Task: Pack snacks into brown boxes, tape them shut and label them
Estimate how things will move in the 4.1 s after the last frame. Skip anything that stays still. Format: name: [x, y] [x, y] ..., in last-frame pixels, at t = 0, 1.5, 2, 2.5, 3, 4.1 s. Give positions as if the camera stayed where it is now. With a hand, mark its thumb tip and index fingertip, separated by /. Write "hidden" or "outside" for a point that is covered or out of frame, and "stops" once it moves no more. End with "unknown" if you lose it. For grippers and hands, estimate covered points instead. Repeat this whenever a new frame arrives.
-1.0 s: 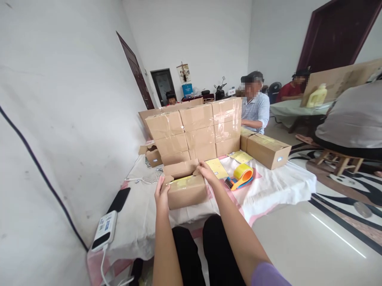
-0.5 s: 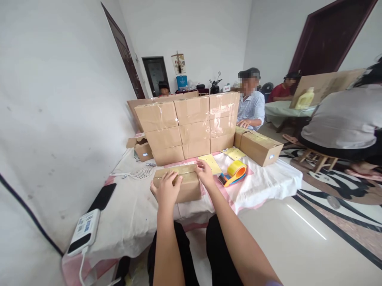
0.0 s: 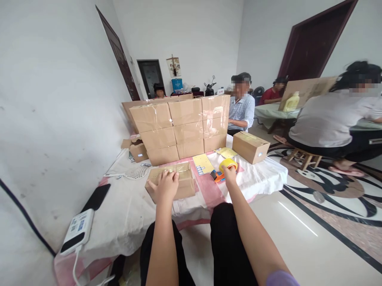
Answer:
left hand: [177, 173]/[178, 173] [216, 186]/[214, 194] [217, 185]/[215, 191] [216, 186]/[215, 191] [214, 185]/[210, 193] [213, 182]/[209, 192]
right hand: [222, 165]/[226, 166] [238, 159]/[231, 164] [237, 158]/[229, 163] [235, 159]/[225, 162] [234, 160]/[225, 161] [232, 162]/[226, 163]

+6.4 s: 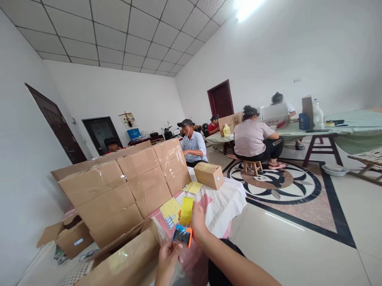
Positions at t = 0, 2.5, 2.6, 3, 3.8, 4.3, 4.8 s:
small brown cardboard box: [122, 264] [122, 264] [122, 264] [122, 264] [131, 256] [131, 258] [127, 259]
strip of clear tape: hidden hidden hidden [150, 236] [131, 219] [135, 242] [130, 242]

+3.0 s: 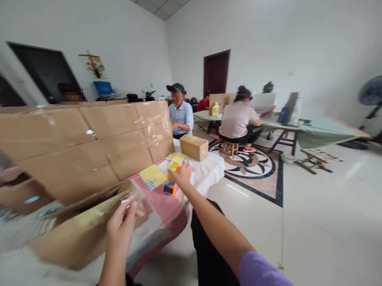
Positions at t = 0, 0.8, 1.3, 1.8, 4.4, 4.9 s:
small brown cardboard box: [84, 234] [107, 218] [106, 218] [100, 219] [99, 215] [99, 215]
strip of clear tape: [130, 199] [105, 181] [111, 204] [104, 204] hidden hidden
yellow label sheet: [152, 176] [152, 176] [152, 176] [152, 176] [137, 173] [116, 185]
left hand: [137, 203]/[134, 197] [94, 203]/[97, 190] [115, 219]/[102, 197] [116, 221]/[115, 203] unknown
right hand: [167, 169]/[175, 163] [111, 171]/[112, 174] [117, 194]/[114, 196] [117, 195]/[115, 189] [135, 173]/[143, 169] [121, 210]/[122, 190]

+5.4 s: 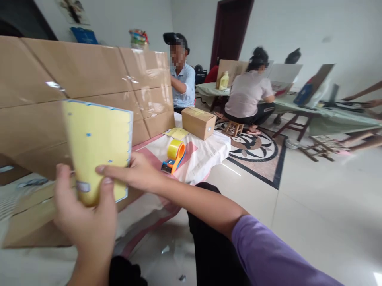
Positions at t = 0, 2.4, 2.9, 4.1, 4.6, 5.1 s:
small brown cardboard box: [39, 218] [39, 218] [39, 218] [81, 200] [94, 195] hidden
yellow label sheet: [98, 149] [148, 153] [152, 151] stops
left hand: [117, 180]/[62, 165] [72, 187]/[69, 183] [64, 190]/[61, 182] [30, 208]/[20, 201] [22, 210]/[31, 196] [71, 185]/[82, 180]
right hand: [89, 181]/[94, 164] [146, 146]/[150, 134] [90, 180]/[92, 181] [118, 212]/[110, 159] [117, 209]/[113, 162] unknown

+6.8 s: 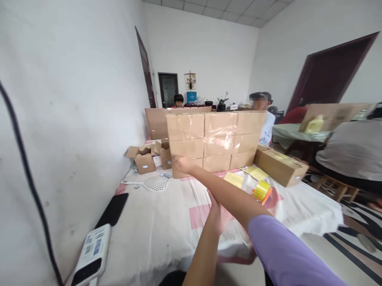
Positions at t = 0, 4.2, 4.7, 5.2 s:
small brown cardboard box: [144, 160] [201, 186] [219, 201] [194, 197]
green and white snack carton: hidden [167, 172] [212, 173] [205, 168]
left hand: [211, 187]/[236, 187] [171, 163]/[150, 159] [208, 168]/[194, 156] [203, 196]/[202, 196]
right hand: [177, 165]/[175, 163] [220, 170]/[217, 168] [214, 188]/[211, 164] [202, 182]/[206, 161]

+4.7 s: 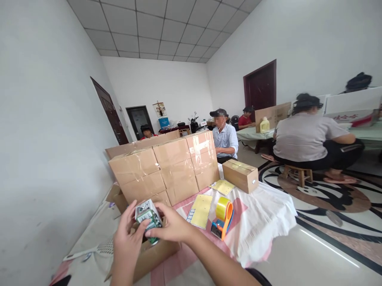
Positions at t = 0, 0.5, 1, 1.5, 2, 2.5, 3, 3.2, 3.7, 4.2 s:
small brown cardboard box: [152, 254] [146, 250] [161, 252] [152, 262] [146, 265] [148, 266] [153, 266] [156, 263] [160, 266] [160, 258]
green and white snack carton: [148, 218] [143, 213] [156, 202] [146, 228] [151, 257] [153, 261] [161, 259] [161, 259] hidden hidden
left hand: [140, 215]/[132, 202] [157, 244]/[159, 243] [159, 252]/[159, 266] [140, 253]/[137, 264] [122, 259]/[126, 259] [129, 255]/[132, 257] [137, 245]/[139, 238] [132, 249]/[134, 241] [136, 240]/[135, 245] [137, 246]/[140, 239]
right hand: [144, 240]/[146, 208] [139, 234]/[146, 204] [150, 214]/[155, 197] [145, 246]/[147, 225] [158, 262]/[156, 255] [160, 258]/[155, 253] [163, 243]/[160, 237] [177, 242]/[182, 225] [182, 245]/[175, 240] [177, 242]/[177, 213]

